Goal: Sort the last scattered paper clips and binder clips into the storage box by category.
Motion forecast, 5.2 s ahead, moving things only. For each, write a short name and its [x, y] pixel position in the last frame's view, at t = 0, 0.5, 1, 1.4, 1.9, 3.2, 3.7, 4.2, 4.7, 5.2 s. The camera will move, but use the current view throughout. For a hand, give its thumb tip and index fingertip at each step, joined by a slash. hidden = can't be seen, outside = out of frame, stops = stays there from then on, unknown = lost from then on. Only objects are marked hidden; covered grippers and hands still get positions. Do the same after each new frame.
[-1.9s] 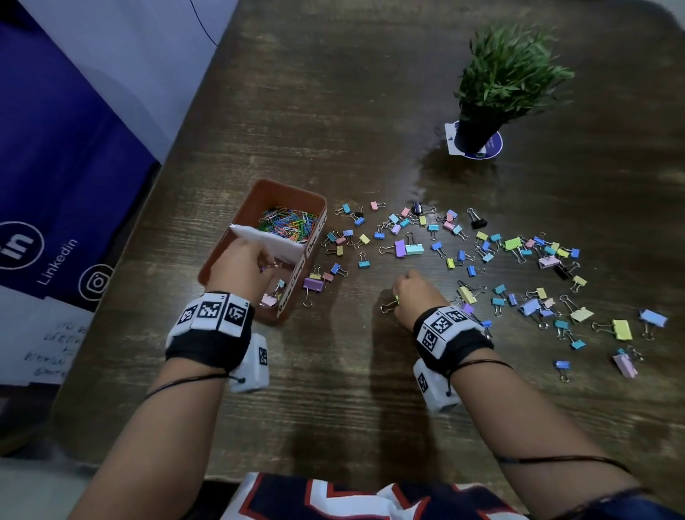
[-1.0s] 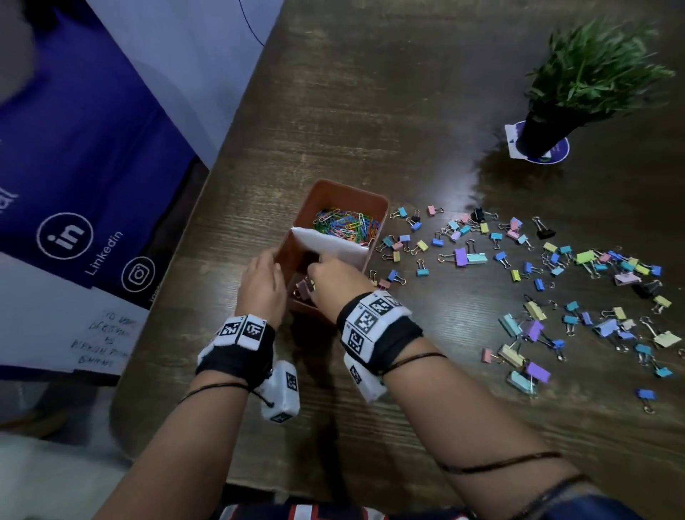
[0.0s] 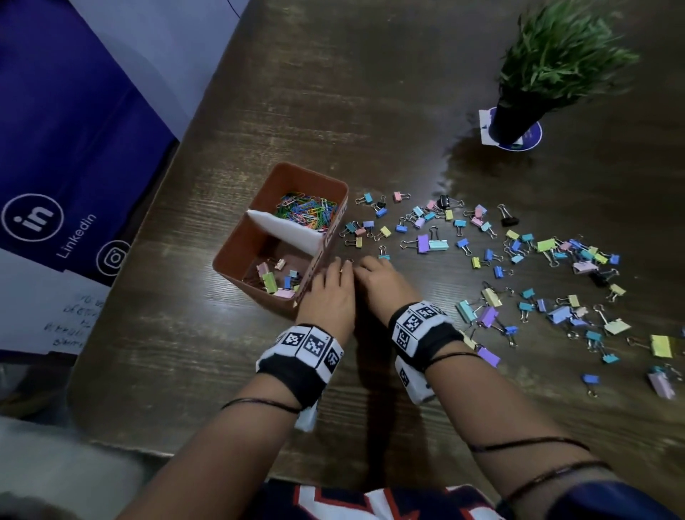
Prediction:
purple binder clip: [341, 277] [352, 278] [363, 280] [326, 275] [282, 269] stops
small yellow binder clip: hidden [373, 287] [373, 287] [373, 287] [373, 287] hidden hidden [403, 271] [387, 267] [399, 290]
left hand: [346, 288]/[344, 251] [355, 289]/[357, 275] [367, 282]/[371, 268] [290, 248]/[288, 239] [253, 243]/[240, 217] [252, 239]/[246, 208] [365, 272]/[372, 253] [359, 256]/[365, 244] [355, 285]/[356, 272] [358, 279]/[362, 271]
right hand: [360, 286]/[352, 271] [381, 298]/[376, 286] [400, 299]/[388, 286] [392, 296]/[385, 286] [389, 300]/[385, 283] [341, 250]/[327, 247] [368, 298]/[368, 281] [399, 275]/[394, 256] [393, 266]/[389, 257] [399, 295]/[393, 290]

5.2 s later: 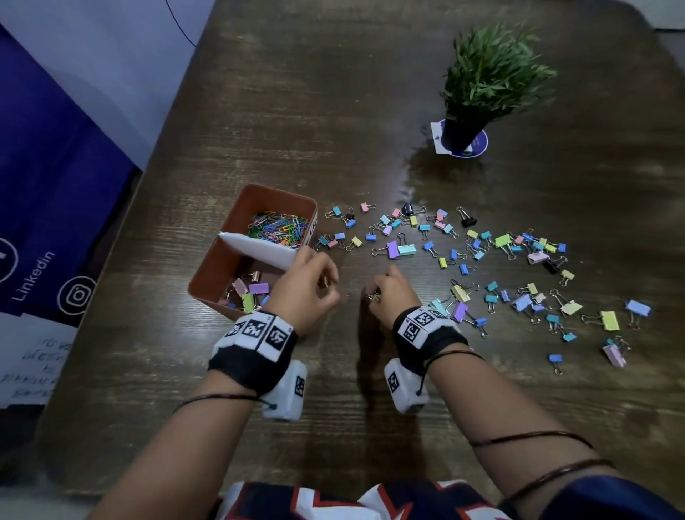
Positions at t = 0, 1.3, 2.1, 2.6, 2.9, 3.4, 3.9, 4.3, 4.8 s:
bunch of pink and teal binder clips: [327, 241] [327, 241] [327, 241] hidden hidden hidden [344, 293] [346, 297] [340, 296]
bunch of small blue and yellow binder clips: [340, 236] [340, 236] [340, 236] [340, 236] [346, 247] [356, 267] [367, 287] [384, 296] [383, 304]
left hand: [333, 289]/[335, 281] [213, 264]/[201, 237] [236, 264]/[217, 228] [335, 266]/[332, 236] [331, 258]/[327, 231] [335, 257]/[337, 246] [337, 291]/[336, 284] [349, 302]/[356, 287] [350, 292]/[350, 283]
right hand: [374, 301]/[368, 296] [261, 276]/[254, 268] [344, 263]/[328, 250] [368, 246]/[354, 233] [356, 254]/[334, 232] [366, 265]/[359, 262] [370, 294]/[359, 278] [376, 305]/[375, 299] [381, 313]/[381, 308]

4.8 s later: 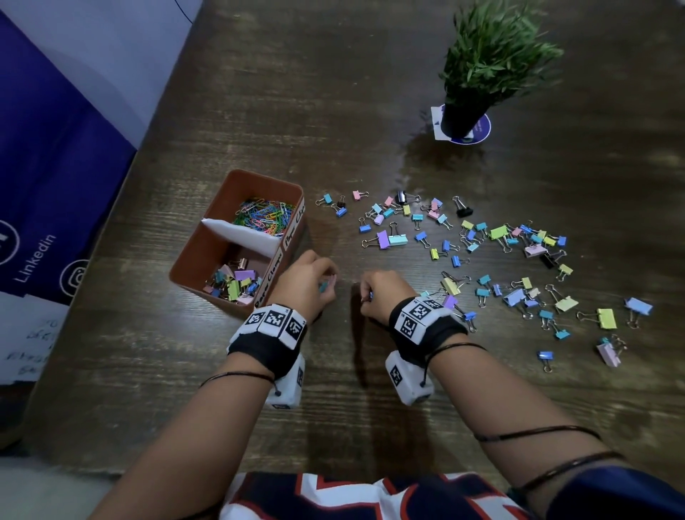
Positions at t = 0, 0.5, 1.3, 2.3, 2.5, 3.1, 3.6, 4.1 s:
bunch of pink and teal binder clips: [324, 285] [240, 264] hidden hidden hidden hidden hidden hidden
bunch of small blue and yellow binder clips: [369, 295] [362, 290] [229, 267] hidden hidden hidden hidden hidden
bunch of blue, teal and black binder clips: [337, 206] [337, 206] [337, 206] [337, 206] [337, 206] hidden hidden [327, 290]
left hand: [335, 282]/[336, 272] [246, 267]/[246, 257] [187, 253]/[193, 239] [317, 233]/[322, 203] [343, 230]/[338, 204] [337, 209]/[330, 201] [326, 238]/[326, 229] [327, 290]/[322, 279]
right hand: [366, 304]/[366, 299] [358, 301]/[357, 296] [226, 270]/[222, 270] [357, 224]/[350, 220] [371, 215]/[367, 204] [354, 207]/[339, 197] [359, 232]/[353, 231] [360, 276]/[354, 270]

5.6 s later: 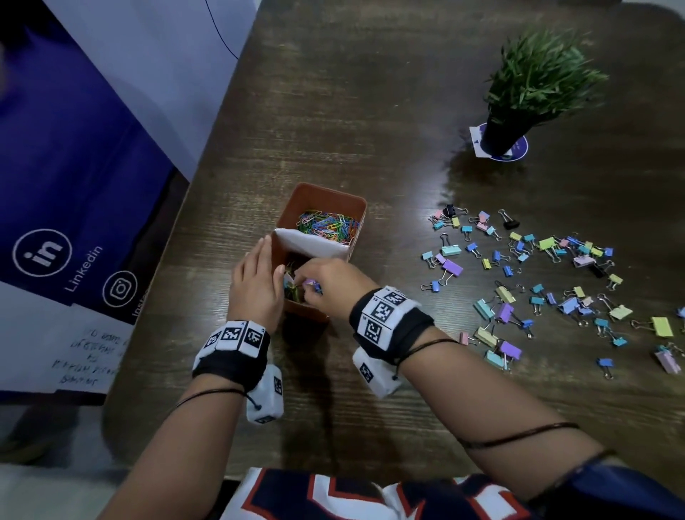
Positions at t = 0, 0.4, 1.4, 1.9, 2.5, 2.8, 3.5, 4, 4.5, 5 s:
large purple binder clip: [453, 267] [453, 267] [455, 273] [462, 291] [423, 251] [392, 259] [303, 276] stops
mint green binder clip: [451, 250] [451, 250] [451, 250] [451, 250] [451, 250] [451, 250] [451, 250] [451, 250] [440, 259] [429, 268]
small lilac binder clip: [440, 258] [440, 259] [441, 259] [426, 281] [379, 248] [322, 265] hidden hidden hidden hidden
left hand: [277, 266]/[265, 238] [327, 257]/[318, 226] [438, 256]/[438, 245] [420, 288]/[416, 283] [370, 260]/[370, 258] [313, 276]/[313, 273] [268, 265]/[262, 242] [267, 265]/[256, 240] [416, 240]/[403, 215] [449, 261]/[464, 249]
right hand: [307, 283]/[296, 279] [407, 270]/[395, 265] [472, 285]/[457, 272] [480, 293]/[466, 284] [431, 262]/[424, 245] [399, 271]/[391, 254] [317, 282]/[312, 278] [326, 275]/[324, 279] [440, 257]/[429, 255] [500, 256]/[492, 248]

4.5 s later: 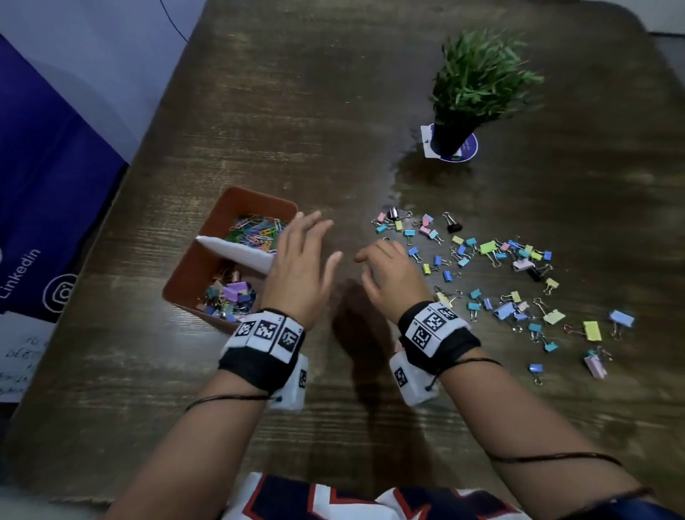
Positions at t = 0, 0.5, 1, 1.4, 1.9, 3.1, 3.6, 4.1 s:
mint green binder clip: [381, 265] [370, 274] [358, 284] [355, 291] [279, 262] hidden [253, 288] [253, 288]
bunch of pink, teal and yellow binder clips: [384, 223] [384, 223] [379, 232] hidden hidden [220, 283] hidden hidden
left hand: [336, 251]/[327, 223] [388, 266]/[405, 254] [359, 287]/[366, 266] [358, 295]/[362, 275] [283, 272]/[275, 250] [194, 271]/[188, 245] [220, 264]/[204, 236] [384, 275]/[387, 248]
right hand: [367, 267]/[359, 264] [437, 262]/[430, 254] [374, 234]/[373, 210] [388, 262]/[382, 258] [384, 289]/[373, 287] [226, 271]/[208, 272] [336, 256]/[323, 249] [410, 254]/[401, 246]

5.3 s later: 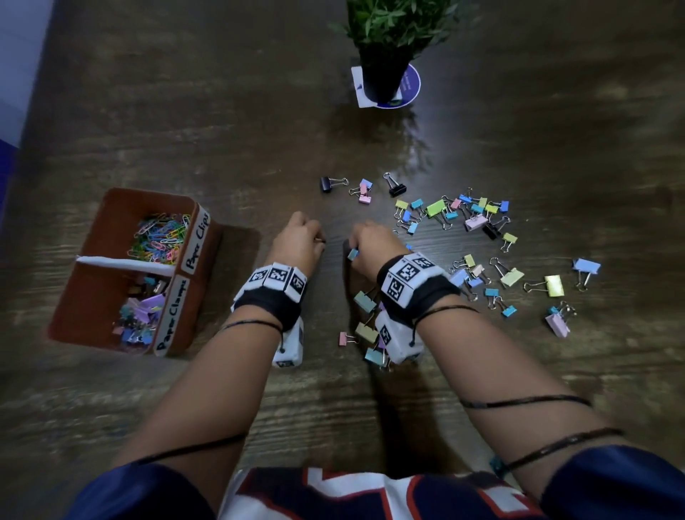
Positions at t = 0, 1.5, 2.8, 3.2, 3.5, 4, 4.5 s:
bunch of teal and blue binder clips: [353, 253] [160, 291] hidden hidden hidden hidden hidden
bunch of pink and blue binder clips: [365, 191] [365, 191] [365, 191] [365, 191] [366, 201] [356, 247] [303, 264]
bunch of small blue and yellow binder clips: [408, 208] [408, 208] [408, 208] [408, 208] [406, 221] [404, 242] [363, 251]
left hand: [320, 244]/[320, 239] [74, 302]/[68, 276] [296, 225]/[292, 203] [364, 216]/[360, 178] [369, 209]/[367, 187] [362, 251]/[354, 234] [315, 272]/[304, 265]
right hand: [357, 254]/[354, 243] [156, 307]/[148, 293] [357, 222]/[348, 217] [407, 211]/[404, 200] [410, 216]/[392, 196] [415, 241]/[403, 227] [356, 255]/[352, 253]

